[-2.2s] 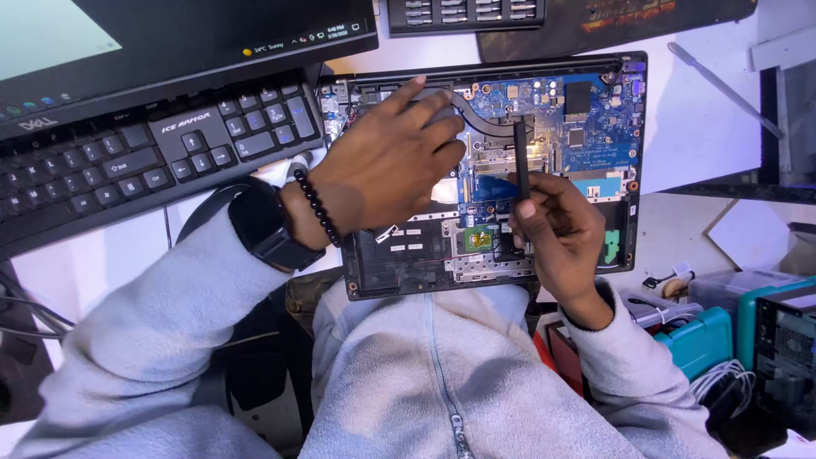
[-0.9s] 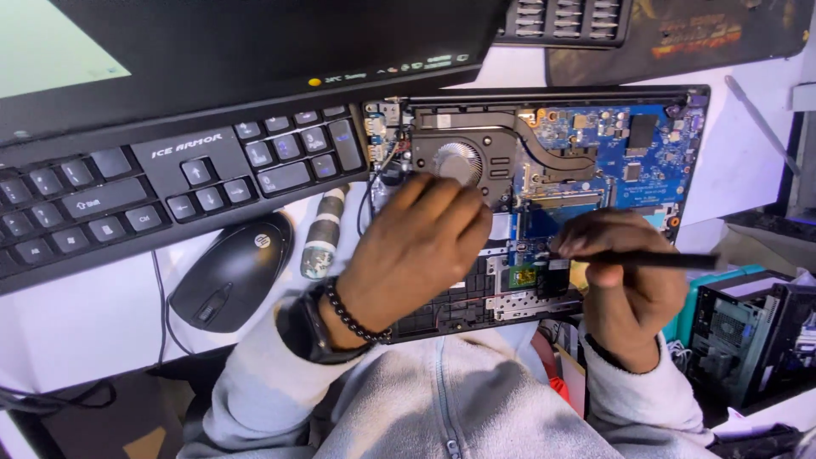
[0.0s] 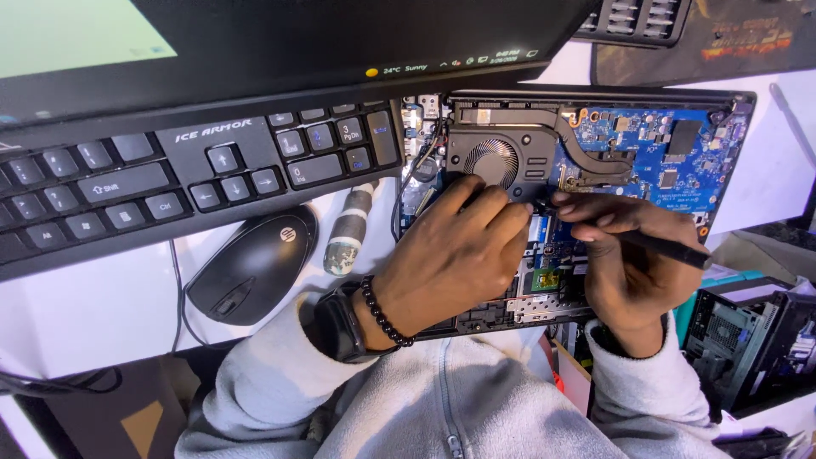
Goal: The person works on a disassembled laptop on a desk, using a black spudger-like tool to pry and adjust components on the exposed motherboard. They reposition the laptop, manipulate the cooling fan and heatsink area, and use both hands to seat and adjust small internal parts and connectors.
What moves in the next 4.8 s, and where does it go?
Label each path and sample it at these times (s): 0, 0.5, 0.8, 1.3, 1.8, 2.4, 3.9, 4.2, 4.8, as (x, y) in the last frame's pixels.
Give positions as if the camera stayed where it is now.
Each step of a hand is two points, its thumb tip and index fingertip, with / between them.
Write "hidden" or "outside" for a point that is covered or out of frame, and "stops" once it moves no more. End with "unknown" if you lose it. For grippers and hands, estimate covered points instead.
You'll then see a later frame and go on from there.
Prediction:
black precision screwdriver: (634, 237) (639, 237) (667, 226) (644, 230) (664, 228) (653, 231) (617, 232) (628, 237) (625, 231)
left hand: (514, 233)/(509, 235) (514, 235)/(508, 239) (511, 231)/(502, 244) (514, 233)/(509, 237) (510, 227)/(513, 218) (513, 231)/(511, 234) (682, 265)/(690, 245) (698, 231)/(651, 243) (726, 266)/(679, 232)
right hand: (584, 225)/(602, 233) (600, 229)/(595, 234) (626, 221)/(653, 217) (603, 224)/(632, 220) (621, 223)/(650, 219) (608, 226)/(636, 220) (606, 216)/(598, 205) (598, 222)/(621, 244) (578, 229)/(613, 217)

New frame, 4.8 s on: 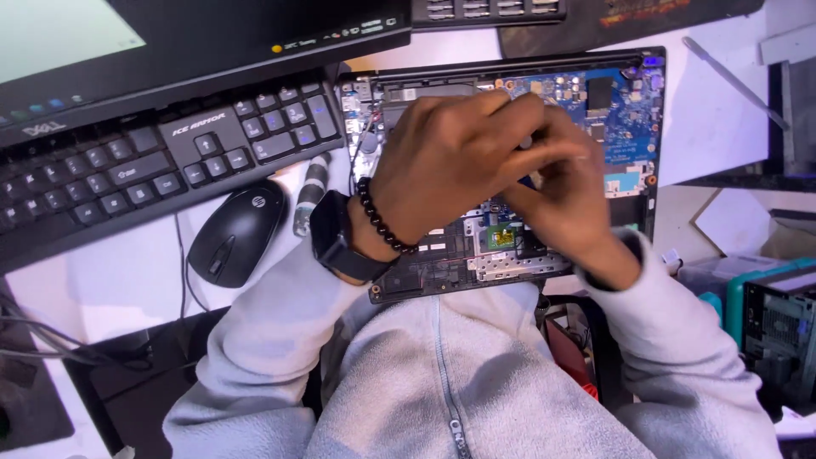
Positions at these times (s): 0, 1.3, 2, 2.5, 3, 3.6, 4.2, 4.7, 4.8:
black precision screwdriver: (513, 150) (516, 162) (520, 156) (521, 150) (512, 144) (513, 142) (505, 160) (495, 164) (506, 162)
left hand: (568, 147)/(526, 128) (517, 143)/(556, 136) (567, 156)/(558, 128) (451, 185)/(477, 152) (449, 157)/(451, 158) (428, 159)/(472, 135) (440, 145)/(480, 138) (490, 176)/(472, 155) (491, 175)/(478, 155)
right hand: (498, 170)/(517, 150) (518, 158)/(492, 153) (507, 158)/(508, 148) (515, 151)/(510, 147) (496, 158)/(493, 147) (500, 150)/(548, 101) (559, 135)/(512, 142) (549, 187)/(498, 172) (531, 197)/(498, 130)

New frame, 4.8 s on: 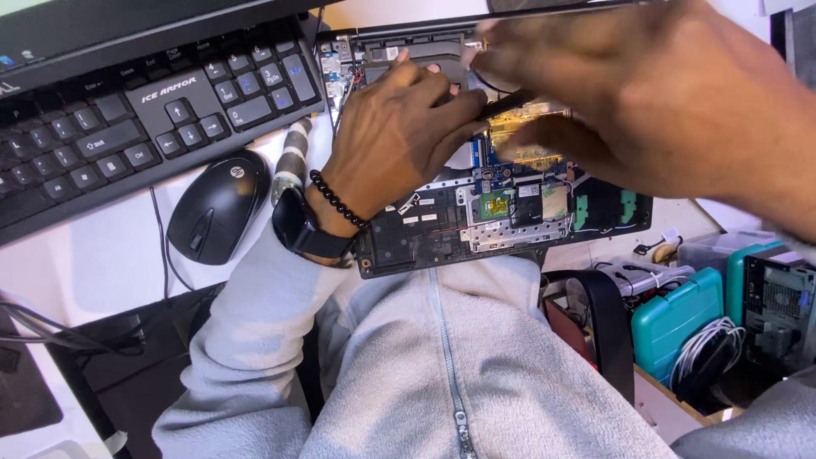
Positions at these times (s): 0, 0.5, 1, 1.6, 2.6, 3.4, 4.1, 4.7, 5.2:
black precision screwdriver: (500, 106) (488, 109) (490, 105) (488, 105) (480, 100) (493, 90) (485, 108) (485, 110) (615, 76)
left hand: (484, 124)/(470, 103) (478, 114)/(486, 84) (496, 129)/(483, 78) (500, 125)/(474, 92) (476, 124)/(479, 110) (477, 128)/(475, 90) (494, 120)/(458, 93) (458, 128)/(478, 101) (463, 111)/(458, 104)
right hand: (526, 140)/(489, 62) (530, 114)/(496, 113) (534, 101)/(514, 86) (523, 116)/(534, 113) (548, 102)/(476, 109) (483, 129)/(498, 66) (498, 150)/(465, 93) (568, 85)/(511, 113) (627, 82)/(665, 66)

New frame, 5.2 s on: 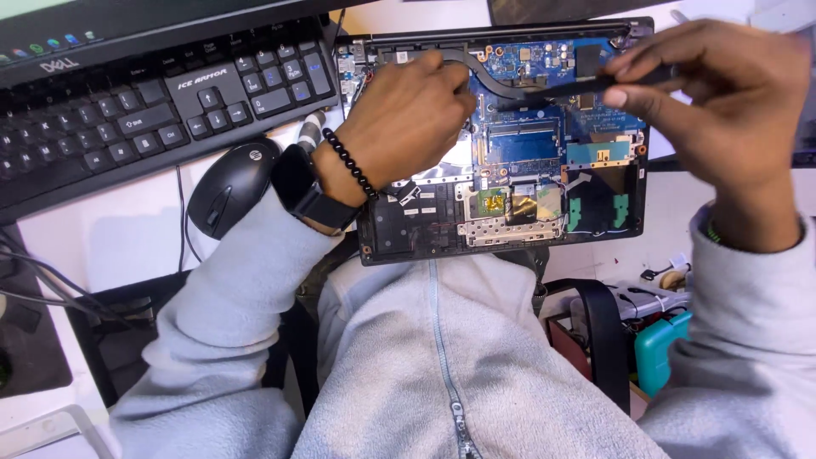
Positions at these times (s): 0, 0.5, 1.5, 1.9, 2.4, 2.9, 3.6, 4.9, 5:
black precision screwdriver: (589, 85) (620, 129) (574, 130) (601, 160) (614, 156) (636, 169) (653, 166) (550, 217) (556, 219)
left hand: (459, 115)/(455, 110) (465, 114)/(450, 133) (459, 115)/(449, 114) (585, 44)/(608, 33) outside outside outside (443, 217)/(449, 209) (440, 214)/(443, 204)
right hand: (599, 90)/(631, 77) (625, 136)/(655, 129) (588, 134)/(609, 124) (598, 181)/(620, 168) (624, 171)/(646, 161) (679, 160)/(661, 159) (680, 158)/(676, 156) (566, 233)/(592, 215) (572, 235)/(596, 215)

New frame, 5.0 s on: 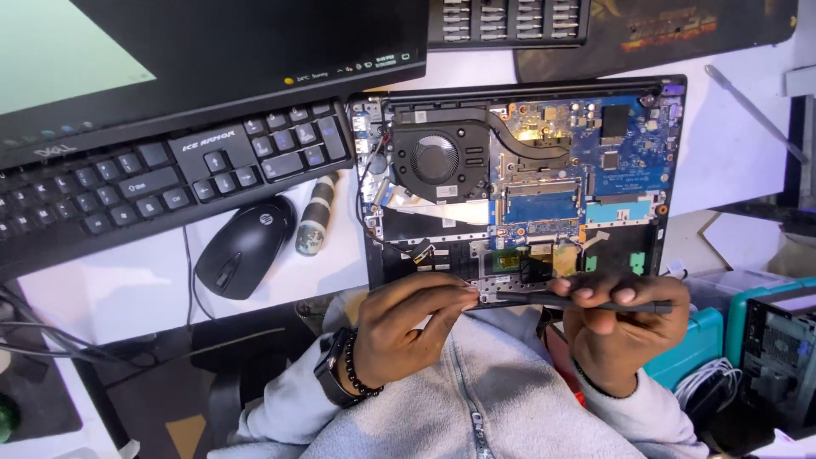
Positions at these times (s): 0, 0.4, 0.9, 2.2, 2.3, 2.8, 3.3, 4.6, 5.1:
black precision screwdriver: (584, 302) (579, 300) (567, 290) (618, 247) (623, 235) (564, 190) (546, 186) (541, 214) (538, 211)
left hand: (467, 303)/(470, 293) (472, 305)/(475, 295) (467, 304)/(468, 297) (434, 288)/(428, 296) (414, 276)/(428, 283) (437, 210)/(456, 197) (446, 209)/(456, 191) (536, 196)/(568, 198) (564, 221)/(596, 193)
right hand: (601, 328)/(625, 300) (603, 323)/(625, 292) (582, 308)/(602, 283) (627, 269)/(627, 235) (618, 253)/(636, 212) (552, 188)/(571, 168) (537, 188)/(553, 173) (528, 180)/(564, 209) (533, 224)/(532, 176)

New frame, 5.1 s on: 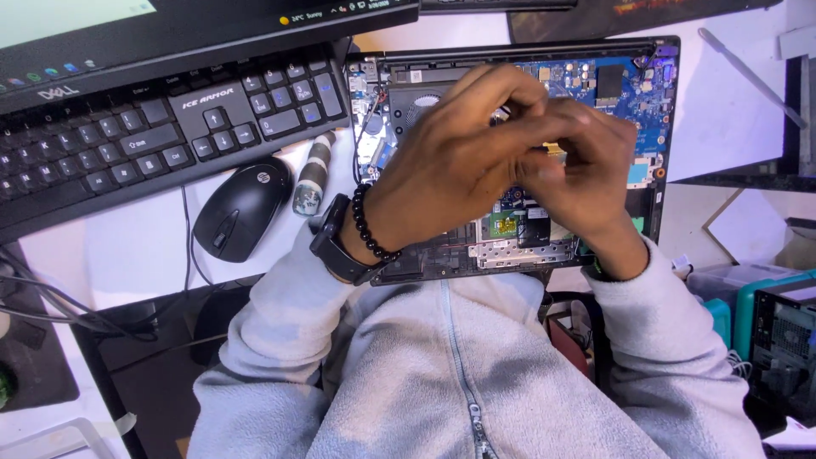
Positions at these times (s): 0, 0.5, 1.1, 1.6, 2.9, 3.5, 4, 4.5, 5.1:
black precision screwdriver: (530, 150) (533, 142) (529, 128) (521, 137) (623, 172) (615, 191) (611, 196) (605, 204) (601, 205)
left hand: (556, 152)/(586, 115) (537, 131)/(577, 117) (497, 113)/(547, 104) (555, 152)/(561, 101) (432, 210)/(436, 179) (423, 208)/(436, 179) (462, 168)/(468, 133) (477, 152)/(472, 118) (493, 168)/(493, 148)
right hand: (526, 164)/(526, 126) (519, 144)/(529, 131) (504, 127)/(529, 134) (501, 142)/(516, 129) (614, 200)/(619, 209) (600, 206)/(585, 222) (595, 209)/(587, 234) (588, 219)/(578, 227) (586, 220)/(576, 229)

